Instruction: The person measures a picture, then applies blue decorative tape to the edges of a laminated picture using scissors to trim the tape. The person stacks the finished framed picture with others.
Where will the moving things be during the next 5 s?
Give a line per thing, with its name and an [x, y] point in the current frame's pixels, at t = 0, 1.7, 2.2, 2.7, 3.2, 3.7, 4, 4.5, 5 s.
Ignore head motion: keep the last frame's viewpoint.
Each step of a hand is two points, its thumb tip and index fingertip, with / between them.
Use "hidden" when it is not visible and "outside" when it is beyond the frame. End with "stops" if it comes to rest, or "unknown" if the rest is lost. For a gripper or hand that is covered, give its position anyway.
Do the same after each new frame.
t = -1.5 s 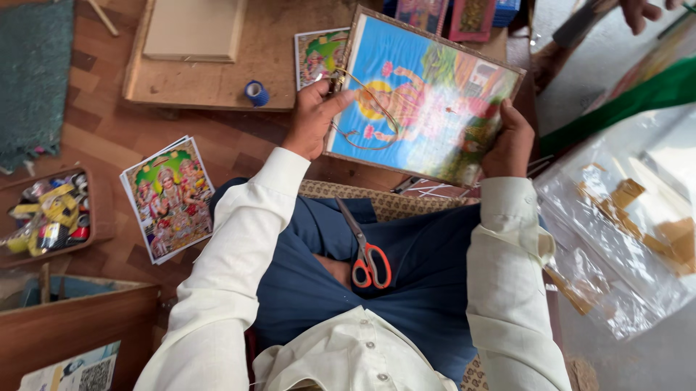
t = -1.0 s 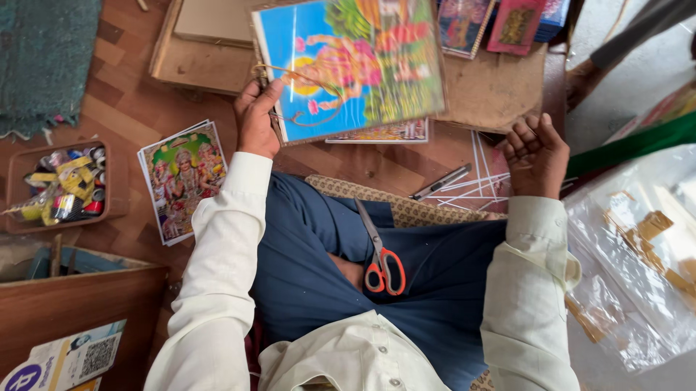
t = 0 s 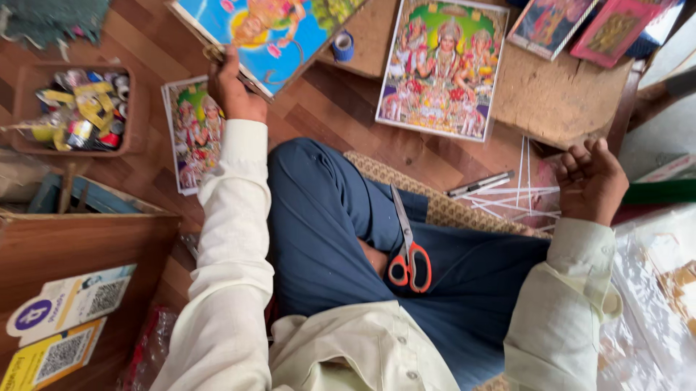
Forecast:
framed goddess picture with blue background: [272, 24] [311, 220] stops
yellow and white measuring tape: [89, 103] hidden hidden hidden [279, 141] [268, 142] [354, 257] [364, 242] [345, 239]
right hand: [604, 145]/[592, 146] [458, 199]/[441, 192] [459, 185]/[445, 173] [425, 206]/[429, 161] [417, 114]/[413, 96] [529, 176]/[560, 156] [403, 224]/[397, 164] [456, 188]/[491, 147] [393, 218]/[392, 215]

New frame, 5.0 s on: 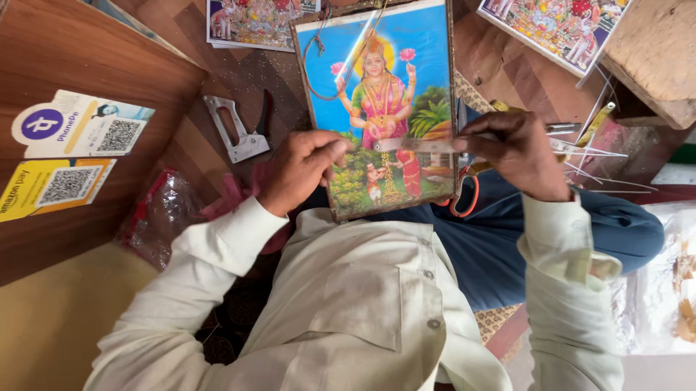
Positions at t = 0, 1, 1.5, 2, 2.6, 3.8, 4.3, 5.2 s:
framed goddess picture with blue background: [381, 109] [381, 109] [381, 109] [381, 109] [381, 109] [381, 109] [381, 109] [366, 89]
yellow and white measuring tape: [419, 144] [373, 164] [403, 155] [403, 155] [408, 156] [390, 104] [360, 105] [555, 209]
left hand: [345, 148]/[349, 152] [328, 169]/[321, 166] [320, 170]/[318, 169] [320, 171]/[312, 174] [317, 169]/[310, 174] outside/[322, 1] [278, 17]/[272, 14] [250, 67]/[235, 66]
right hand: [461, 142]/[458, 139] [422, 160]/[429, 150] [466, 142]/[463, 133] [468, 142]/[468, 131] [471, 139]/[470, 130] [438, 202]/[430, 188] [420, 187]/[415, 176] [639, 216]/[623, 219]

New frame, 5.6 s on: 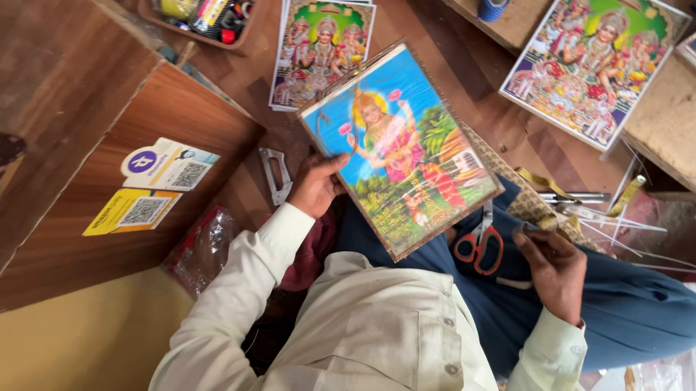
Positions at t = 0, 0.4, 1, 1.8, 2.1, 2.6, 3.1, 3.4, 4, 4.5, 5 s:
framed goddess picture with blue background: [400, 150] [433, 4] outside outside outside stops
yellow and white measuring tape: [549, 220] [556, 224] [563, 214] [649, 215] [557, 219] [576, 212] [328, 163] [318, 141] stops
left hand: [343, 155]/[349, 144] outside outside [496, 164]/[493, 159] [496, 175]/[570, 180] [486, 208]/[477, 205] [292, 172]/[295, 162] [371, 160]/[376, 127] [521, 70]/[517, 75] [515, 75]/[514, 73] [498, 52]/[489, 52]
right hand: [522, 238]/[524, 235] [510, 239]/[517, 239] [506, 238]/[510, 236] unknown

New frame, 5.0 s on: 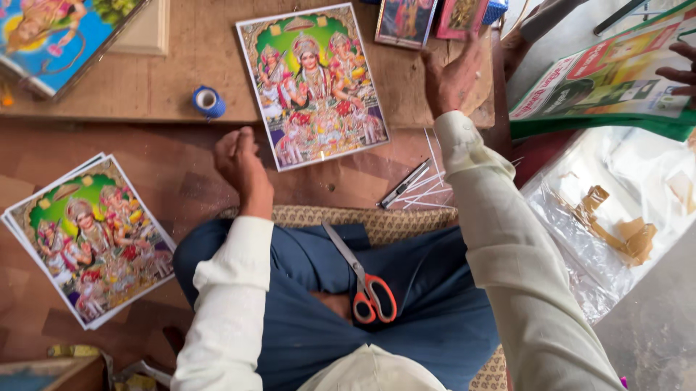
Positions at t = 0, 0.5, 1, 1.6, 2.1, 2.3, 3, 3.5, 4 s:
small pink picture frame: [463, 16] [467, 14] [502, 41] [518, 100] [519, 118] [514, 112] [487, 95] [492, 81] [476, 76]
right hand: [422, 44]/[472, 19] [440, 27]/[499, 5] [465, 79]/[537, 45] [452, 110]/[537, 86] [447, 107]/[535, 76] [450, 120]/[495, 88] [439, 112]/[500, 81] [444, 114]/[508, 78] [440, 115]/[499, 78]

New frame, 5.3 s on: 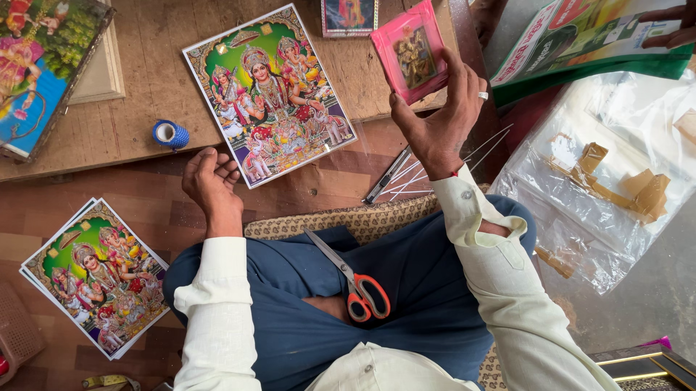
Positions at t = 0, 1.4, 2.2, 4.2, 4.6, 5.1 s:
small pink picture frame: [412, 53] [423, 63] [422, 81] stops
blue dotted tape roll: [170, 135] [170, 135] [169, 132] [176, 128] [213, 125] [301, 196]
left hand: [212, 151]/[210, 150] [215, 148]/[215, 147] [198, 139]/[161, 134] [202, 131]/[176, 124] [236, 142]/[214, 133] [309, 209]/[301, 195]
right hand: [397, 98]/[443, 51] [415, 88]/[449, 66] [377, 148]/[395, 126] outside [322, 181]/[326, 159] [338, 189]/[329, 173]

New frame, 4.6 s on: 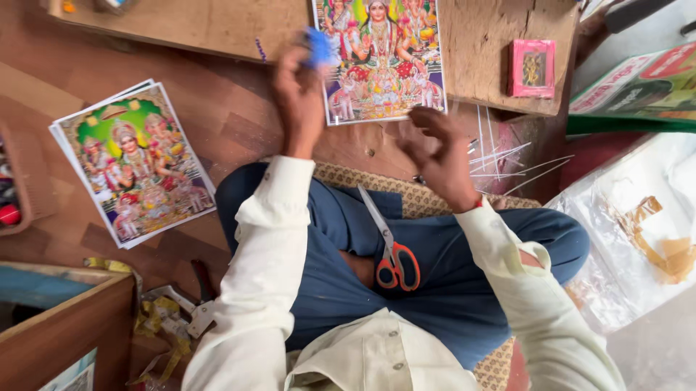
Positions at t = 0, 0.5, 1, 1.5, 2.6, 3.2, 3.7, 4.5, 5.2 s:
laminated picture of three deities: [380, 49] [380, 49] [380, 49] [380, 49] [380, 49] [380, 49] [380, 49] [385, 95] [386, 85]
blue dotted tape roll: [318, 49] [381, 148] [387, 157] [368, 150] [310, 137] [312, 135] [313, 134] [316, 140] [319, 140]
left hand: [327, 75]/[312, 58] [380, 167]/[377, 151] [391, 174]/[385, 161] [379, 163]/[360, 156] [328, 132]/[320, 131] [329, 129]/[320, 127] [328, 127]/[322, 129] [331, 126]/[329, 125] [334, 125]/[332, 124]
right hand: [402, 144]/[411, 124] [422, 156]/[414, 138] [403, 158]/[401, 154] [408, 137]/[410, 140] [448, 119]/[445, 125] [449, 116]/[449, 127] [447, 117]/[447, 126] [455, 112]/[453, 110] [427, 137]/[429, 107]

